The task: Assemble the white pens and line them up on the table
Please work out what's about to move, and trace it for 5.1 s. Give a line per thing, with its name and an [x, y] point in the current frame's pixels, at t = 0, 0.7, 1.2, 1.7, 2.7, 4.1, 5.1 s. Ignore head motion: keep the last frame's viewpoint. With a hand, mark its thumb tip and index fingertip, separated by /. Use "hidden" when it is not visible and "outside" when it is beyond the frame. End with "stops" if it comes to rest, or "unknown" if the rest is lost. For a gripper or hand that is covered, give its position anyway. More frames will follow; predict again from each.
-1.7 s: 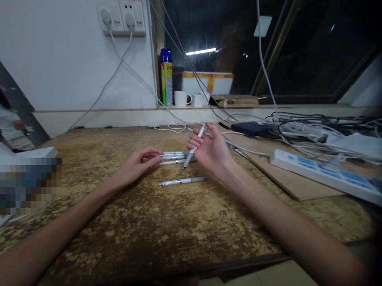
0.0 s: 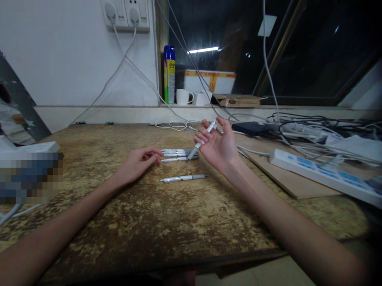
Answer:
white pen with grey grip: [201, 141] [203, 139] [204, 139] [204, 138] [182, 138] [180, 171] [184, 175]
left hand: [160, 156]/[164, 157] [161, 157]/[164, 159] [161, 157]/[164, 159] [162, 158]/[165, 160] [169, 151]/[169, 139] [168, 173]/[170, 173] [166, 163]/[169, 163]
right hand: [216, 115]/[210, 123] [219, 113]/[213, 121] [219, 113]/[215, 119] [220, 113]/[214, 119] [181, 136]/[173, 145] [195, 170]/[191, 171] [201, 156]/[196, 157]

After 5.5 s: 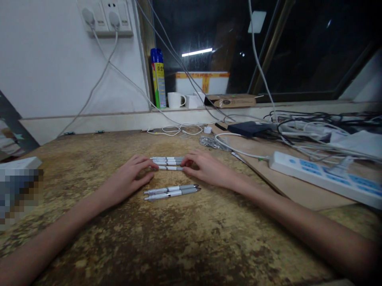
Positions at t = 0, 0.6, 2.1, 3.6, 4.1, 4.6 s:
white pen with grey grip: [169, 168] [169, 160] [171, 165] [171, 164] [170, 162] [161, 159]
left hand: [155, 175]/[160, 172] [169, 164]/[174, 161] [170, 168]/[172, 168] [169, 167]/[170, 168] [166, 165]/[169, 169] [163, 161]/[172, 158]
right hand: [186, 171]/[183, 171] [180, 161]/[179, 161] [177, 168]/[178, 166] [175, 167]/[173, 163] [178, 165]/[176, 162] [181, 159]/[179, 157]

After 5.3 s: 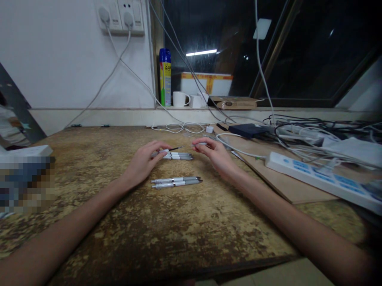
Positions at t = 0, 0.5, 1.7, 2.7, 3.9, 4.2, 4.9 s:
white pen with grey grip: [161, 152] [161, 153] [156, 151] [146, 151] stops
left hand: [167, 152]/[172, 151] [168, 153]/[173, 153] [165, 152]/[168, 147] [155, 151]/[156, 147] stops
right hand: [196, 145]/[192, 144] [193, 149]/[188, 149] [195, 143]/[193, 156] [190, 151]/[190, 151] [191, 152]/[192, 152] [191, 152]/[192, 151] [193, 146]/[192, 151]

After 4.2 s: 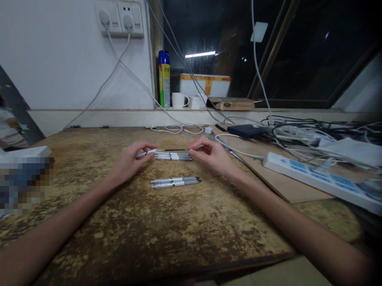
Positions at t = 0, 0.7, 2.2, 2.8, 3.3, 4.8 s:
right hand: [190, 153]/[191, 152] [192, 147]/[191, 152] [190, 152]/[189, 153] [190, 151]/[190, 153] [190, 150]/[190, 152] [195, 144]/[195, 154]

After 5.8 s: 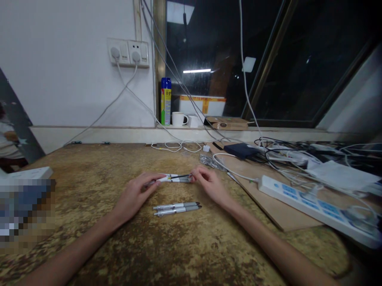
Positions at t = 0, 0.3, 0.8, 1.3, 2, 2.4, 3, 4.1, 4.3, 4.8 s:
white pen with grey grip: [156, 182] [157, 187] [158, 186] [156, 183] [162, 186] [168, 188] stops
pen ink refill: [179, 176] [175, 183] [175, 181] [174, 179] [176, 182] hidden hidden hidden hidden hidden
left hand: [160, 183]/[166, 178] [165, 189]/[171, 183] [163, 188]/[168, 181] [161, 185]/[166, 178] [166, 189]/[171, 182] [169, 191]/[174, 185] stops
right hand: [193, 171]/[194, 182] [183, 182]/[182, 186] [186, 178]/[182, 184] [193, 175]/[190, 173] [185, 182]/[184, 179] [181, 188]/[180, 185] [182, 184]/[179, 185] stops

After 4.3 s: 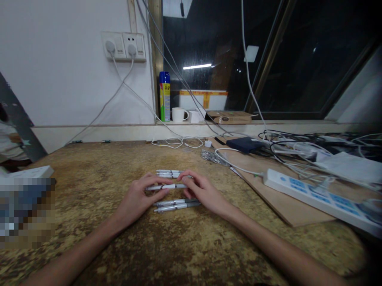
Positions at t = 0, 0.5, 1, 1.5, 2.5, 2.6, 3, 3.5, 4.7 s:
white pen with grey grip: [168, 187] [167, 187] [167, 184] [168, 187] [174, 169] [179, 162] [195, 164] [195, 163] [189, 170]
left hand: [168, 189]/[172, 183] [168, 189]/[172, 183] [167, 187]/[170, 182] [169, 189]/[172, 187] [178, 166]/[182, 167] [169, 164]/[175, 165] [154, 168]/[160, 170] [157, 171]/[161, 177] [160, 171]/[165, 169]
right hand: [182, 179]/[178, 182] [182, 181]/[177, 182] [180, 182]/[180, 183] [180, 182]/[184, 192] [176, 148]/[172, 156] [184, 144]/[180, 152] [205, 140]/[202, 150] [207, 141]/[204, 148] [179, 160]/[177, 158]

